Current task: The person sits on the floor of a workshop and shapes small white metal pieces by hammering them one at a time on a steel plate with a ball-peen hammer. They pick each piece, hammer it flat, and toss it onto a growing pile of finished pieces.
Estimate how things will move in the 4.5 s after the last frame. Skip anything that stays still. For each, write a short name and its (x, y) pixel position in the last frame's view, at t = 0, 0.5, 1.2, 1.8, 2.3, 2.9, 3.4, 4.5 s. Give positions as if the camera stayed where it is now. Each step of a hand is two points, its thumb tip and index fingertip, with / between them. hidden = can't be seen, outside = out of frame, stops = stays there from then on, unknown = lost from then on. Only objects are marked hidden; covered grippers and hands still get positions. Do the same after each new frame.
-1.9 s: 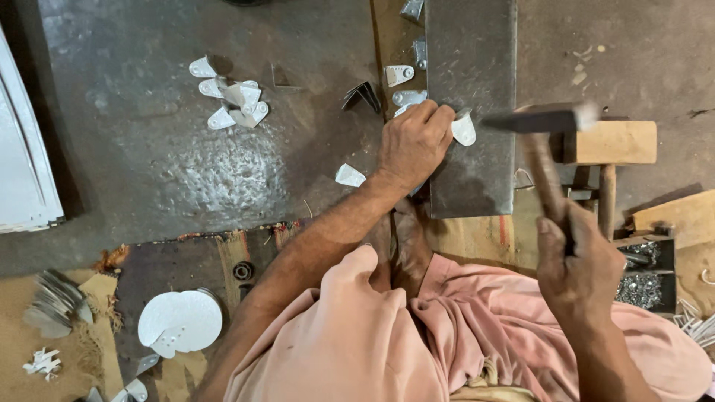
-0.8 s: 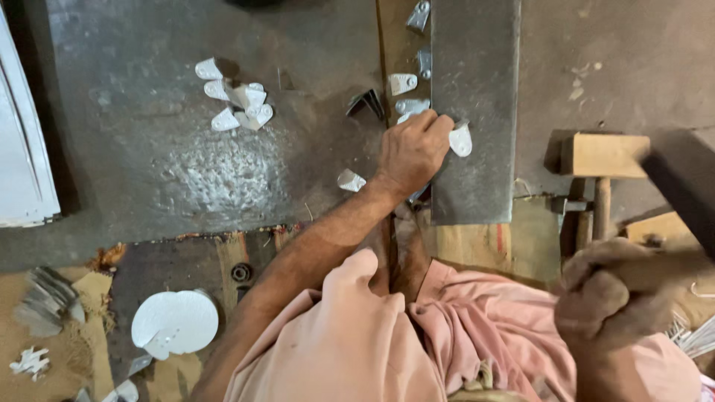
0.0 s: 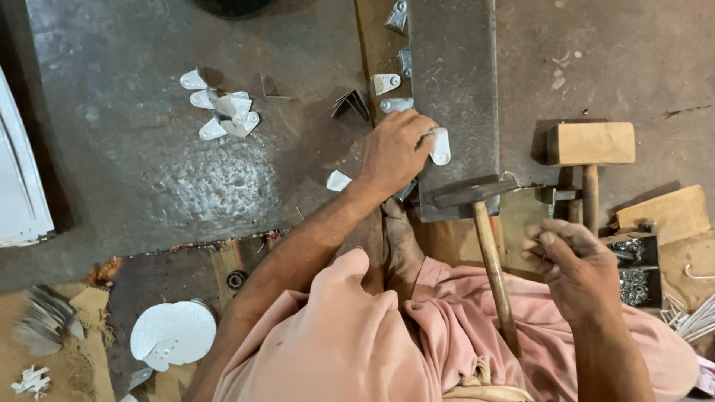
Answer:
steel hammer with wooden handle: (489, 246) (489, 246) (490, 236) (504, 191) (495, 181) (491, 189) (482, 247) (482, 247)
small white bent metal piece: (439, 145) (424, 118) (446, 131) (446, 137) (445, 137) (427, 126) (251, 106) (275, 115)
small white bent metal piece: (338, 181) (338, 181) (338, 181) (338, 181) (338, 181) (338, 181) (338, 181) (363, 150)
left hand: (433, 138)/(432, 128) (413, 119)/(406, 105) (436, 129)/(429, 124) (432, 130)/(429, 128) (432, 134)/(429, 130) (413, 124)/(413, 114) (240, 121)/(233, 97) (367, 148)/(367, 141)
right hand: (552, 236)/(547, 227) (456, 147)/(465, 147) (487, 278)/(510, 277) (511, 225)/(520, 217) (512, 219)/(521, 211) (492, 214)/(498, 223) (614, 268)/(622, 265) (650, 252)/(634, 250)

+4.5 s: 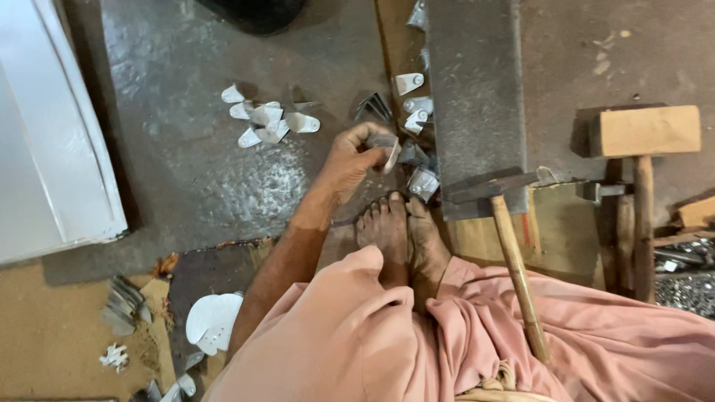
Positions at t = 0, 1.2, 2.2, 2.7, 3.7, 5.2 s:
steel hammer with wooden handle: (511, 248) (511, 248) (511, 248) (511, 248) (548, 234) (552, 184)
small white bent metal piece: (385, 151) hidden hidden hidden (454, 110) (470, 127)
left hand: (390, 148)/(391, 141) (335, 144)/(332, 131) (358, 130)/(354, 122) (368, 137)/(358, 124) (449, 109)/(445, 102) (464, 122)/(455, 117)
right hand: outside/(702, 252) (594, 213)/(588, 208) (541, 116)/(550, 115) (618, 124)/(673, 112) (556, 275)/(577, 281) (551, 225)/(546, 222)

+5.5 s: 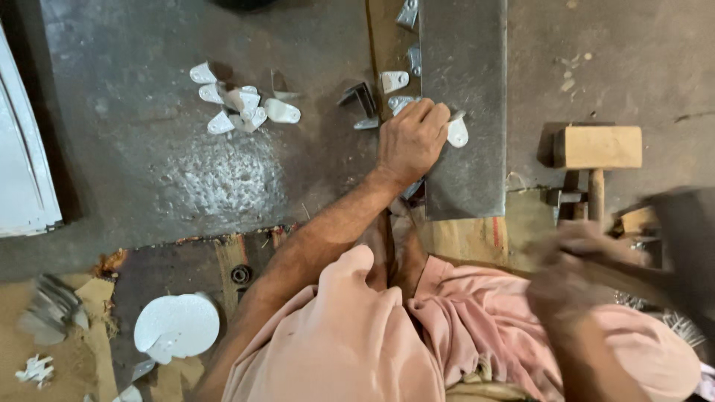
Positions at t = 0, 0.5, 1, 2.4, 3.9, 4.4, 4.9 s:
steel hammer with wooden handle: (648, 274) (497, 260) (497, 260) (498, 250) (664, 293) (499, 251) (499, 251)
small white bent metal piece: (457, 130) (438, 125) (419, 120) (453, 128) (453, 135) (367, 126) (291, 118)
left hand: (447, 124)/(440, 122) (455, 129)/(468, 119) (414, 120)/(410, 110) (444, 123)/(437, 118) (440, 133)/(436, 132) (318, 116)/(311, 97) (355, 116)/(354, 119)
right hand: (547, 230)/(554, 219) (530, 264)/(523, 256) (501, 165)/(502, 171) (497, 291)/(517, 294) (585, 252)/(570, 245) (525, 255)/(517, 255) (538, 238)/(532, 246)

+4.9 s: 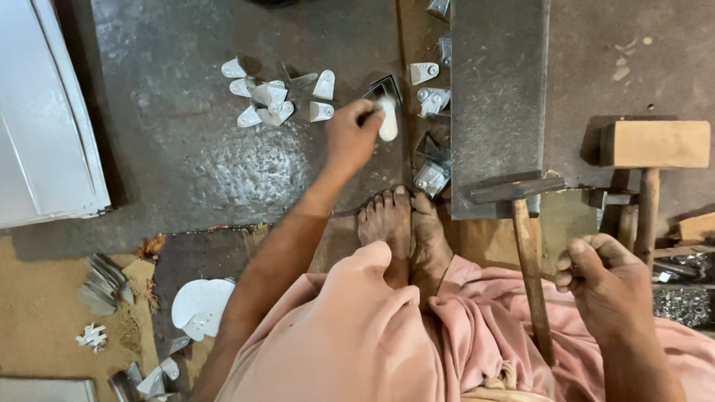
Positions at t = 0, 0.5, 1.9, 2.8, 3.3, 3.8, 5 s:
steel hammer with wooden handle: (528, 251) (528, 251) (533, 185) (537, 242) (538, 269) (538, 269) (536, 184)
small white bent metal piece: (387, 118) (437, 91) (484, 129) (474, 125) (469, 123) (477, 102) (481, 129)
left hand: (382, 108)/(381, 111) (436, 103)/(435, 103) (469, 121)/(467, 117) (478, 111)/(487, 108) (457, 119)/(452, 108) (465, 102)/(457, 95) (468, 124)/(462, 120)
right hand: (577, 241)/(569, 249) (511, 151)/(511, 142) (551, 232)/(562, 226) (550, 266)/(545, 278) (579, 199)/(570, 192) (495, 135)/(508, 131) (548, 226)/(562, 215)

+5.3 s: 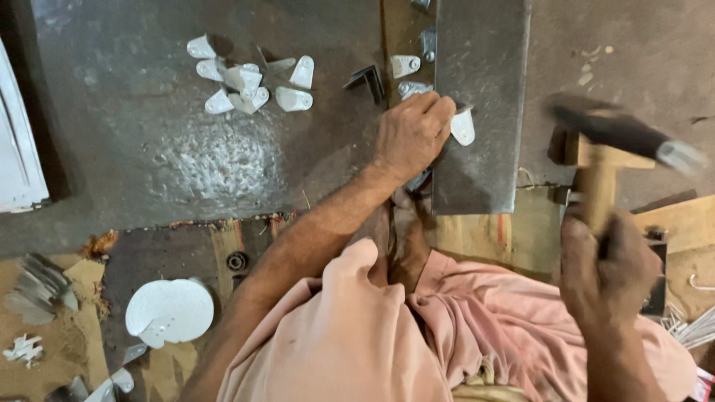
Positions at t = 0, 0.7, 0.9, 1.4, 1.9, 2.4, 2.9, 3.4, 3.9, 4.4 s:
steel hammer with wooden handle: (600, 190) (514, 253) (514, 253) (514, 253) (514, 253) (514, 253) (514, 253) (529, 197) (529, 191) (609, 198)
small white bent metal piece: (463, 125) (325, 105) (306, 90) stops
small white bent metal piece: hidden hidden hidden (393, 128) (438, 123) (482, 153) (463, 120) (463, 129) stops
left hand: (448, 119)/(443, 115) (331, 106)/(324, 88) (401, 128)/(389, 112) (388, 141)/(388, 111) (428, 106)/(422, 102) (479, 134)/(474, 123) (456, 114)/(445, 109) (456, 123)/(447, 118) (452, 126)/(448, 123) (452, 126)/(445, 124)
right hand: (578, 238)/(583, 236) (543, 255)/(536, 246) (565, 252)/(563, 238) (528, 202)/(527, 201) (484, 124)/(486, 123) (483, 154)/(477, 148) (493, 250)/(529, 241) (536, 240)/(543, 232) (521, 216)/(532, 200) (576, 227)/(579, 225)

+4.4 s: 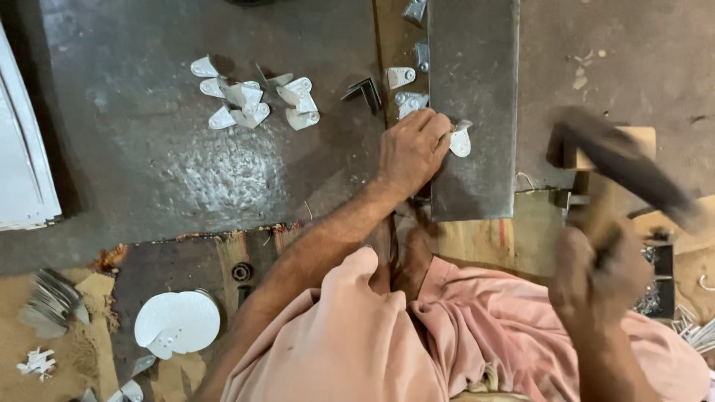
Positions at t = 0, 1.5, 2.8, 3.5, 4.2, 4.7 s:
steel hammer with wooden handle: (603, 201) (512, 258) (526, 214) (590, 189) (513, 259) (513, 259)
small white bent metal piece: (459, 140) (426, 117) (460, 133) (460, 136) (316, 99) (301, 106)
left hand: (448, 133)/(441, 132) (416, 119)/(412, 109) (447, 125)/(441, 124) (448, 129)/(442, 127) (323, 111)/(313, 88) (362, 102)/(362, 95)
right hand: (574, 231)/(576, 229) (490, 153)/(492, 157) (532, 248)/(531, 244) (568, 226)/(570, 222) (543, 257)/(534, 245) (550, 240)/(539, 242)

